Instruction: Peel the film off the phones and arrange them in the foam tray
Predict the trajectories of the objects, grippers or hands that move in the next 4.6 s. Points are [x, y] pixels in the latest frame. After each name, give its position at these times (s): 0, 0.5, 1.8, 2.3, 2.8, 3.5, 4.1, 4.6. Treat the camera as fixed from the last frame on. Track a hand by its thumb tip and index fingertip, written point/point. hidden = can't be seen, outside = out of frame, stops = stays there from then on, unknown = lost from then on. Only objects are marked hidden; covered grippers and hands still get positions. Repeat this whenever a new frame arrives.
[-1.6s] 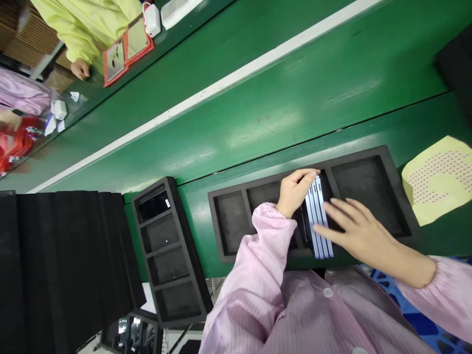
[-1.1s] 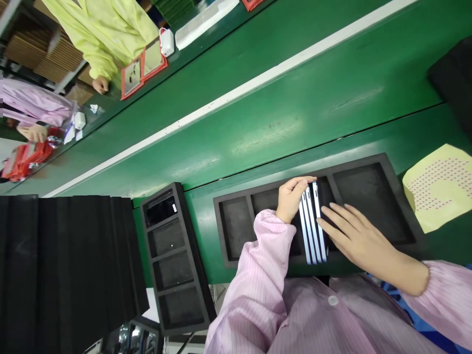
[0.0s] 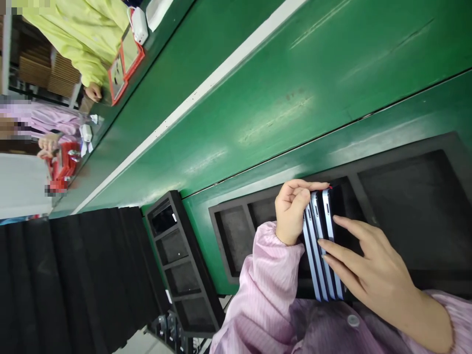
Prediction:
stack of blue smartphones: [324, 246] [329, 247] [375, 274] stops
left hand: [308, 187]/[308, 189] [316, 193]/[313, 198] [283, 264]/[301, 248] unknown
right hand: [331, 250]/[321, 242] [329, 236]/[324, 222] outside unknown

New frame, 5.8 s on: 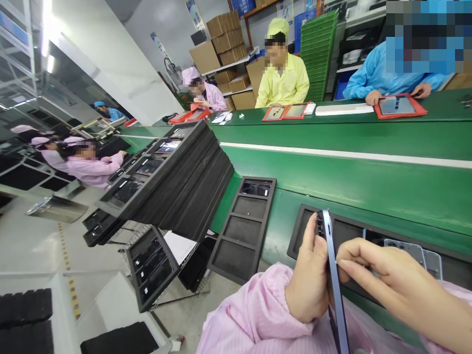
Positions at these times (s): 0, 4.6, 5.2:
stack of blue smartphones: [404, 254] [394, 265] [410, 258]
left hand: [323, 232]/[320, 214] [371, 254]/[375, 250] [399, 251]/[386, 231]
right hand: [338, 257]/[349, 279] [404, 276]/[406, 271] [399, 251]/[392, 238]

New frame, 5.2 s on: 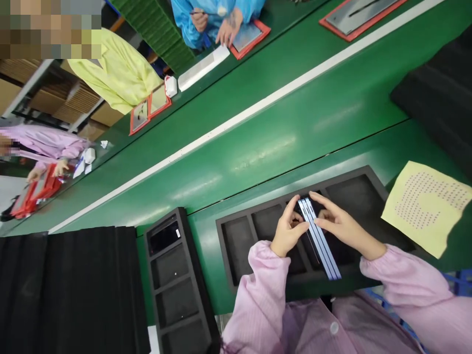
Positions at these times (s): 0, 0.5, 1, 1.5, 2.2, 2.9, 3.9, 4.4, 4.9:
stack of blue smartphones: [319, 238] [314, 236] [314, 237] [313, 236] [322, 235] [337, 255] [339, 255] [338, 250] [337, 254]
left hand: [312, 223]/[298, 196] [300, 212]/[298, 199] [300, 212]/[299, 197] [301, 212]/[300, 198] [299, 233]/[302, 210] [327, 258]/[322, 246] [325, 255]/[325, 247] [322, 253]/[323, 243] [322, 256]/[322, 244]
right hand: [313, 219]/[306, 198] [311, 210]/[298, 196] [310, 224]/[300, 193] [327, 264]/[314, 221] [334, 263]/[323, 268] [347, 278]/[341, 260] [346, 274]/[343, 258] [341, 272]/[343, 256] [337, 278]/[342, 260]

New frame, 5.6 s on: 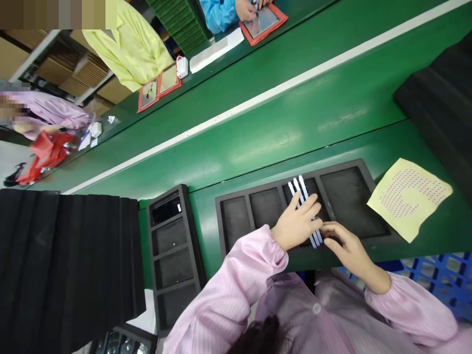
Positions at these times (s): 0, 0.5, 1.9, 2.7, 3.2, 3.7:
stack of blue smartphones: [306, 208] [309, 211] [309, 217] [309, 216] [309, 219] [320, 218]
left hand: [317, 219]/[317, 223] [305, 204]/[297, 218] [306, 201]/[297, 218] [303, 194]/[299, 215] [302, 195]/[297, 215] [318, 243]/[311, 231]
right hand: [321, 239]/[321, 232] [310, 198]/[315, 208] [301, 205]/[315, 204] [302, 192]/[316, 203] [298, 198]/[317, 201] [307, 204]/[315, 187]

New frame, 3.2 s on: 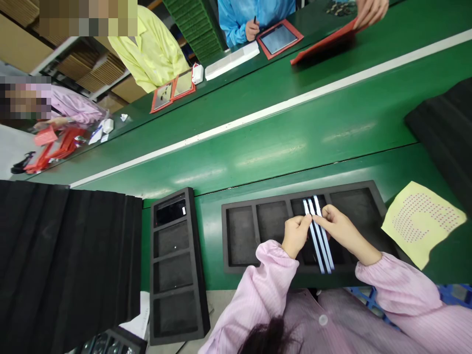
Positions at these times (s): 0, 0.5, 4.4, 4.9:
stack of blue smartphones: [318, 236] [329, 236] hidden hidden
left hand: [311, 210]/[305, 231] [326, 262]/[319, 249] unknown
right hand: [307, 214]/[326, 218] [317, 221]/[325, 203] unknown

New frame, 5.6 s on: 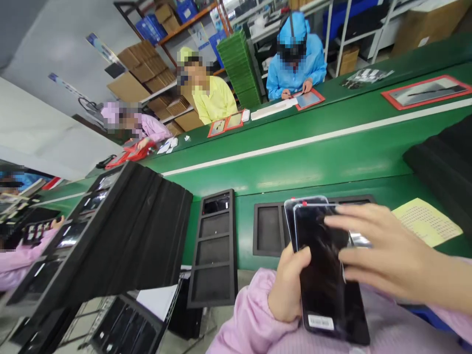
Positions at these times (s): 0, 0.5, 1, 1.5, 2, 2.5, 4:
blue smartphone with black screen: [330, 273] [323, 244] [326, 227] hidden hidden hidden hidden
blue smartphone with black screen: [292, 214] [285, 205] [296, 241] [328, 258] [310, 245] [309, 237] [229, 203]
clear protective film: hidden hidden hidden hidden [295, 221] [288, 215] hidden
left hand: [316, 250]/[325, 240] [309, 224]/[309, 219] [301, 244]/[297, 233] [333, 267]/[330, 251] [303, 234]/[313, 236] [297, 225]/[304, 225] [241, 207]/[237, 211]
right hand: [343, 261]/[338, 258] [330, 207]/[328, 209] [324, 213]/[336, 220] [323, 202]/[319, 207] [344, 256]/[322, 269] [311, 210]/[316, 222] unknown

